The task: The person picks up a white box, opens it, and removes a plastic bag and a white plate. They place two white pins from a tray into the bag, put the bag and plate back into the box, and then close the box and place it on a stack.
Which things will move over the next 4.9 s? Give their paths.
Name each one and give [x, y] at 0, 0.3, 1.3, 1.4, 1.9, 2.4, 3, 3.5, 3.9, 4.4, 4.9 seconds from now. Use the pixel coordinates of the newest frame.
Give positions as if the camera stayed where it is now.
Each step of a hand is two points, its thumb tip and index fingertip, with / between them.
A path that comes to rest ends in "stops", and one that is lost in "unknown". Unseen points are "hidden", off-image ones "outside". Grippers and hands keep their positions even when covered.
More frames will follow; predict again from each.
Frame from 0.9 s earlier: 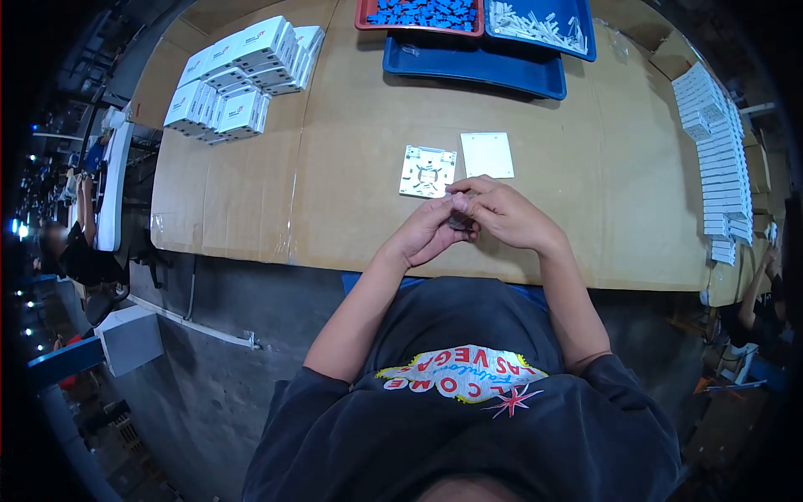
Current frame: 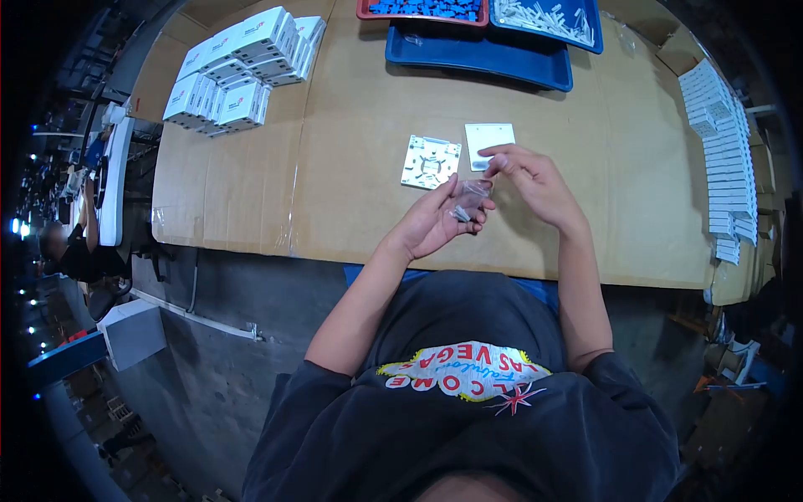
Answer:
white pin: hidden hidden [558, 15] [563, 11] [523, 130] [481, 186] hidden hidden hidden hidden hidden
right hand: [499, 160]/[487, 169] [526, 132]/[520, 133] [564, 20]/[558, 12] [568, 9]/[567, 1] [528, 129]/[526, 118] [489, 193]/[486, 187] [486, 190]/[478, 197] [474, 196]/[466, 202] [475, 199]/[468, 201] [472, 191]/[466, 197] [492, 148]/[484, 150]

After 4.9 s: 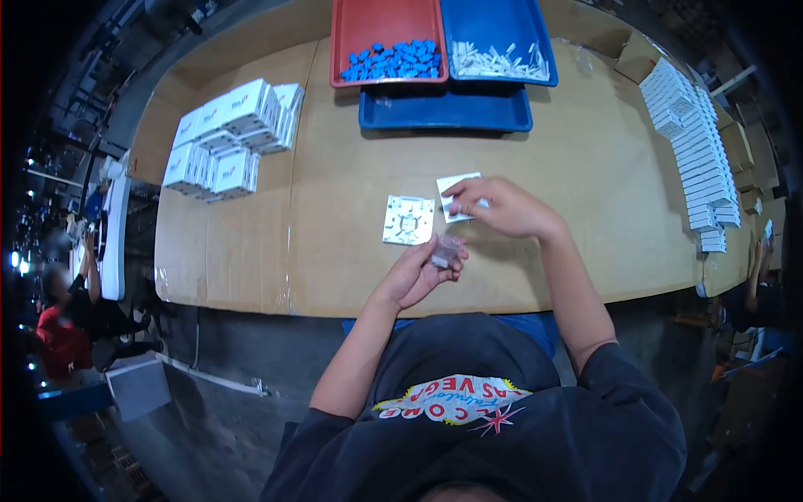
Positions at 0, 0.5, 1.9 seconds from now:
white pin: hidden [512, 62] [461, 240]
right hand: [456, 203]/[451, 204] [518, 67]/[516, 65] [474, 238]/[470, 235]

